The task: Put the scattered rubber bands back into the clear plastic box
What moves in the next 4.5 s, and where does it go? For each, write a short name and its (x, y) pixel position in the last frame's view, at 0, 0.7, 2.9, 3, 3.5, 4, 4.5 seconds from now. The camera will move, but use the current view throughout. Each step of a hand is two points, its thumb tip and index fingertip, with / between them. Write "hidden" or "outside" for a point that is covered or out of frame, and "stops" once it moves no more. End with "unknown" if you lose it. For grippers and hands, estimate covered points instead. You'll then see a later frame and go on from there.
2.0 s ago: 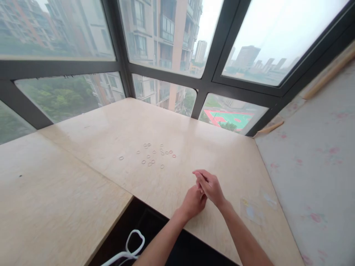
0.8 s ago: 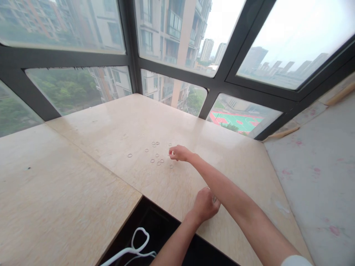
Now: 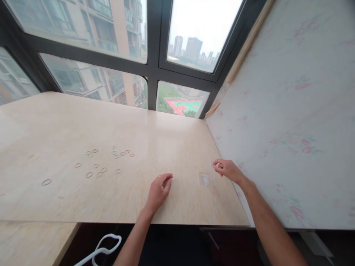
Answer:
yellow rubber band: (214, 166) (213, 174) hidden hidden hidden hidden hidden
yellowish rubber band: (96, 166) (96, 166) (129, 156) (143, 156) (204, 170) (212, 177) (206, 173)
left hand: (170, 180)/(172, 177) (170, 179)/(172, 177) (128, 154)/(128, 156) (141, 152)/(140, 154) (202, 169)/(201, 170) (211, 174)/(210, 175) (201, 170)/(202, 172)
right hand: (214, 166)/(214, 169) (213, 173)/(212, 176) unknown

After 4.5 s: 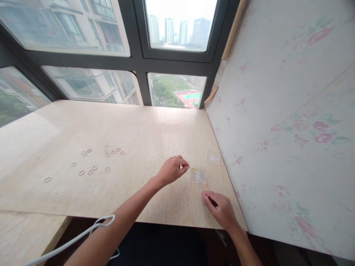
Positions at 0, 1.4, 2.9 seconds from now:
brown rubber band: (90, 172) (90, 177) (203, 171)
left hand: (187, 167)/(189, 169) (148, 191)/(149, 185) (150, 184)/(154, 184)
right hand: (204, 196)/(201, 197) (90, 177)/(92, 177) (204, 170)/(203, 172)

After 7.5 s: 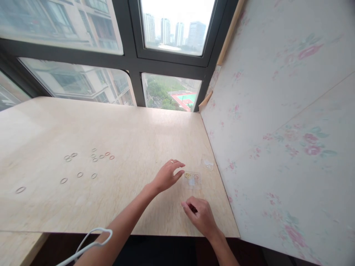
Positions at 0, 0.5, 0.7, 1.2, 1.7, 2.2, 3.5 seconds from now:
olive rubber band: (73, 155) (73, 155) (73, 155) (71, 157) (70, 160) (74, 158) (196, 178)
left hand: (183, 171)/(185, 168) (143, 190)/(147, 189) (138, 195)/(142, 197) (142, 199)/(140, 199) (145, 197)/(142, 199) (138, 195)/(140, 197) (142, 189)/(145, 188)
right hand: (184, 203)/(189, 212) (144, 195)/(150, 203) (97, 172)/(107, 176) (66, 159)/(70, 156) (71, 158)/(73, 159) (72, 158)/(78, 160) (199, 178)/(198, 175)

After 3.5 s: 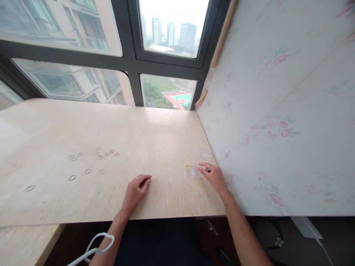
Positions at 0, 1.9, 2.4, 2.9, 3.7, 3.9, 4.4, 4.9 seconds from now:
dark rubber band: (72, 157) (70, 158) (78, 155) (132, 150) (196, 165) (197, 166) hidden hidden
left hand: (150, 179)/(152, 178) (66, 160)/(68, 162) (78, 155)/(78, 157) (129, 150)/(130, 147) (196, 165)/(196, 167) (196, 164)/(199, 167) (191, 162)/(193, 161) (161, 175)/(163, 176)

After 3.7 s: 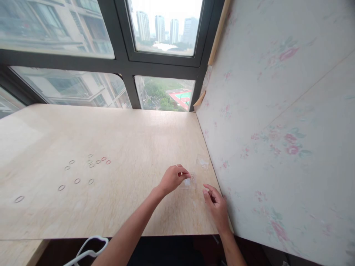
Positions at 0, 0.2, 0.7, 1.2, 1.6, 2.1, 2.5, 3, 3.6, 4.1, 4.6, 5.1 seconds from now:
red rubber band: (108, 162) (108, 162) (108, 162) (108, 162) (108, 162) (109, 163) (109, 164) (110, 166) (123, 172) (180, 176) (182, 184) (183, 185)
left hand: (190, 176)/(190, 178) (190, 175)/(193, 178) (184, 172)/(187, 171) (151, 187)/(154, 188) (151, 194)/(154, 195) (147, 198)/(148, 198) (148, 196)/(147, 200) (147, 196)/(149, 199) (148, 193)/(151, 195) (149, 193)/(152, 194) (148, 192)/(151, 193) (109, 175)/(113, 171)
right hand: (205, 191)/(203, 186) (205, 191)/(203, 186) (206, 191)/(203, 186) (201, 194)/(199, 194) (146, 172)/(147, 180) (91, 168)/(94, 166) (101, 165)/(102, 160) (107, 167)/(113, 166) (120, 173)/(124, 172) (177, 177)/(179, 180) (182, 190)/(182, 189) (178, 204)/(179, 203)

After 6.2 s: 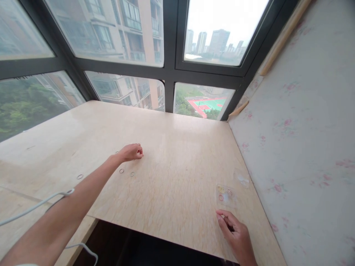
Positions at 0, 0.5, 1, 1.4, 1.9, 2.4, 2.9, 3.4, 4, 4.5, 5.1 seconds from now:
red rubber band: (143, 155) (165, 156) (214, 177) (222, 194) (222, 198) stops
brown rubber band: (121, 171) (121, 171) (121, 171) (121, 171) (121, 171) (121, 171) (121, 171) (122, 173) (131, 175) (218, 192) (223, 196)
left hand: (141, 155)/(140, 157) (166, 156)/(164, 157) (216, 177)/(215, 177) (223, 192)/(228, 197) (209, 187)/(210, 186) (173, 196)/(178, 194) (169, 201)/(171, 202) (169, 200)/(172, 199) (170, 196)/(173, 199) (171, 194)/(175, 194) (172, 194)/(175, 194)
right hand: (218, 217)/(216, 217) (219, 216)/(216, 216) (221, 215)/(216, 214) (221, 215)/(216, 214) (222, 216)/(217, 215) (195, 206)/(192, 203) (126, 179)/(124, 173) (121, 174)/(124, 173) (132, 176)/(133, 176) (218, 193)/(219, 196) (224, 197)/(223, 196)

